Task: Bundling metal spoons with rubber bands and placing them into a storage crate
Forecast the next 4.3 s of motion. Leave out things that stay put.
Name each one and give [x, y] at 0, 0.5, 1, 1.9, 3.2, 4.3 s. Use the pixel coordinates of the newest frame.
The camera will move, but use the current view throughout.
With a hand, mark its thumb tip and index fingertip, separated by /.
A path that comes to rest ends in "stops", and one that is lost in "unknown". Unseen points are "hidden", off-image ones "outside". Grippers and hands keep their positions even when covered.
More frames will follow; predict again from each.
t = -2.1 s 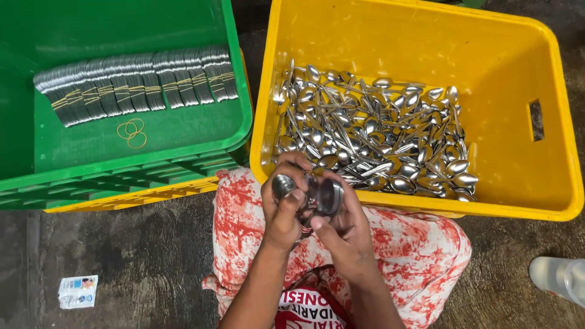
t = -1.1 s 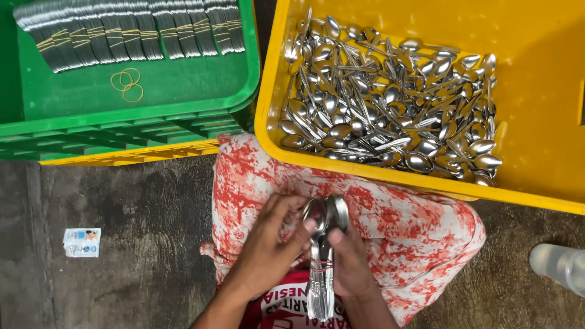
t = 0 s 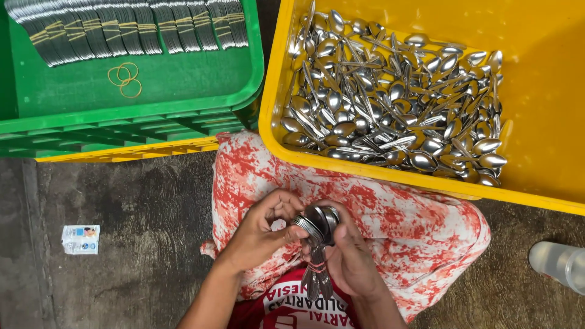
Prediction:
bundle of metal spoons with red rubber band: [317, 251] [311, 254] [330, 226] [326, 225] [324, 227] [324, 236]
left hand: [304, 237]/[303, 212] [308, 232]/[301, 197] [318, 255]/[313, 232] [307, 255]/[306, 252] [319, 245]/[320, 227] [324, 260]/[317, 235]
right hand: [341, 227]/[316, 205] [321, 232]/[309, 213] [332, 205]/[348, 180] [319, 207]/[333, 182] [349, 197]/[342, 185] [326, 220]/[329, 191]

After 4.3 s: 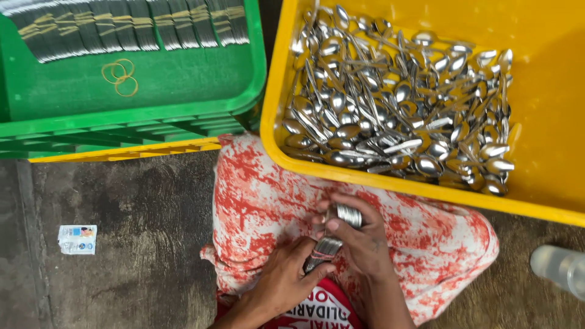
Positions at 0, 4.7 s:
bundle of metal spoons with red rubber band: [329, 242] [38, 84]
left hand: [328, 266]/[321, 240] [57, 125]/[12, 72]
right hand: [331, 226]/[334, 195] [200, 85]/[165, 59]

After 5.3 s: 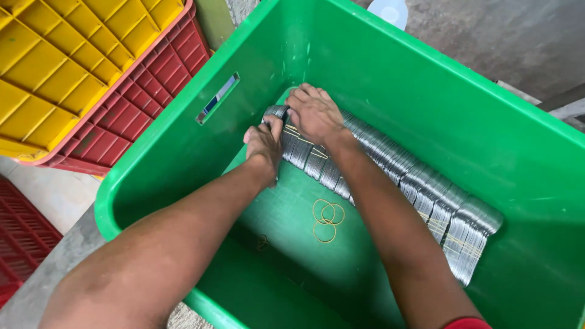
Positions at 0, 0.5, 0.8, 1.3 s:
left hand: [267, 149]/[267, 127] [260, 171]/[277, 112] [255, 148]/[286, 104] [288, 125]/[285, 105]
right hand: [289, 112]/[291, 105] [316, 108]/[309, 73] [318, 112]/[311, 81] [287, 183]/[295, 150]

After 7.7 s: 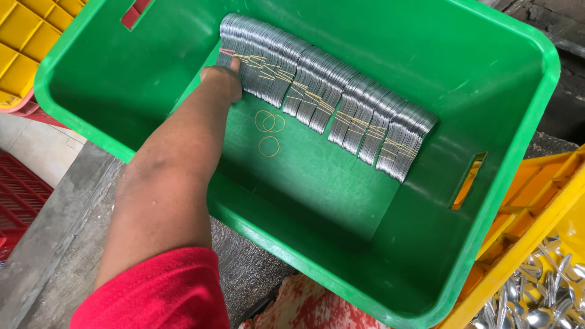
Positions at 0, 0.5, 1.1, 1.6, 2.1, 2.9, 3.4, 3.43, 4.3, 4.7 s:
left hand: [230, 94]/[233, 59] [221, 77]/[217, 75] [284, 108]/[279, 101] [322, 236]/[328, 214] outside outside outside outside outside [492, 243]/[495, 227]

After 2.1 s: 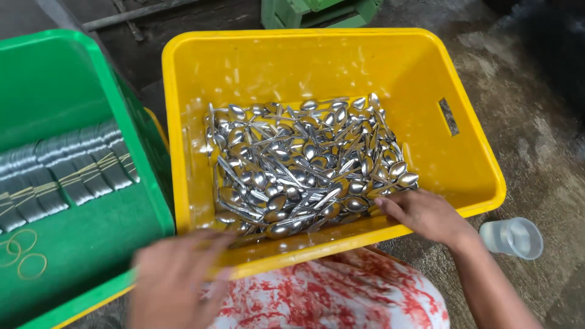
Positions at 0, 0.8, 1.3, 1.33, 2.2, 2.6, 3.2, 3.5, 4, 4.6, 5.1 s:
unbanded stack of metal spoons: hidden hidden hidden hidden [270, 119] [456, 148] [398, 169] [381, 173] [410, 166] [404, 169] [406, 170]
left hand: [230, 272]/[227, 233] [254, 284]/[245, 290] [250, 289]/[244, 305] [250, 290]/[244, 306] [266, 276]/[258, 275] [261, 161]/[255, 150] [306, 147]/[304, 154] [351, 138]/[362, 138] [297, 141]/[292, 143] [283, 167]/[279, 166] [281, 177]/[279, 162]
right hand: [380, 205]/[390, 219] [278, 151]/[274, 145] [256, 146]/[256, 142] [257, 142]/[257, 139] [264, 120]/[261, 121] [441, 158]/[451, 121] [371, 174]/[375, 148] [365, 168]/[362, 168] [394, 148]/[398, 141] [402, 153]/[396, 129] [392, 148]/[393, 139]

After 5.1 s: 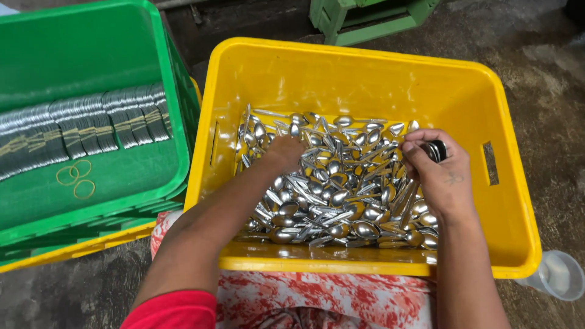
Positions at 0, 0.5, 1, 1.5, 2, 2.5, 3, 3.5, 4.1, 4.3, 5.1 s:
unbanded stack of metal spoons: [419, 172] [425, 168] [464, 155] [439, 182] [405, 171] [467, 154] [416, 159] [476, 172] [413, 176] [433, 165] [429, 173]
single metal spoon: hidden hidden hidden [330, 112] [362, 105] [359, 130] [412, 148] hidden hidden hidden hidden
left hand: [296, 165]/[297, 150] [352, 106]/[346, 106] [307, 151]/[317, 144] [321, 124]/[314, 128] [383, 126]/[383, 128] [366, 122]/[381, 127] [392, 139]/[404, 140] [307, 162]/[301, 135] [369, 131]/[358, 132] [385, 172]/[379, 169] [353, 150]/[346, 153]
right hand: [407, 147]/[410, 137] [396, 150]/[414, 136] [504, 146]/[514, 138] [441, 141]/[449, 133] [426, 132]/[426, 129] [508, 149]/[513, 150] [436, 136]/[439, 123] [534, 135]/[540, 144] [444, 126]/[430, 127] [466, 129]/[468, 120] [418, 145]/[431, 132]

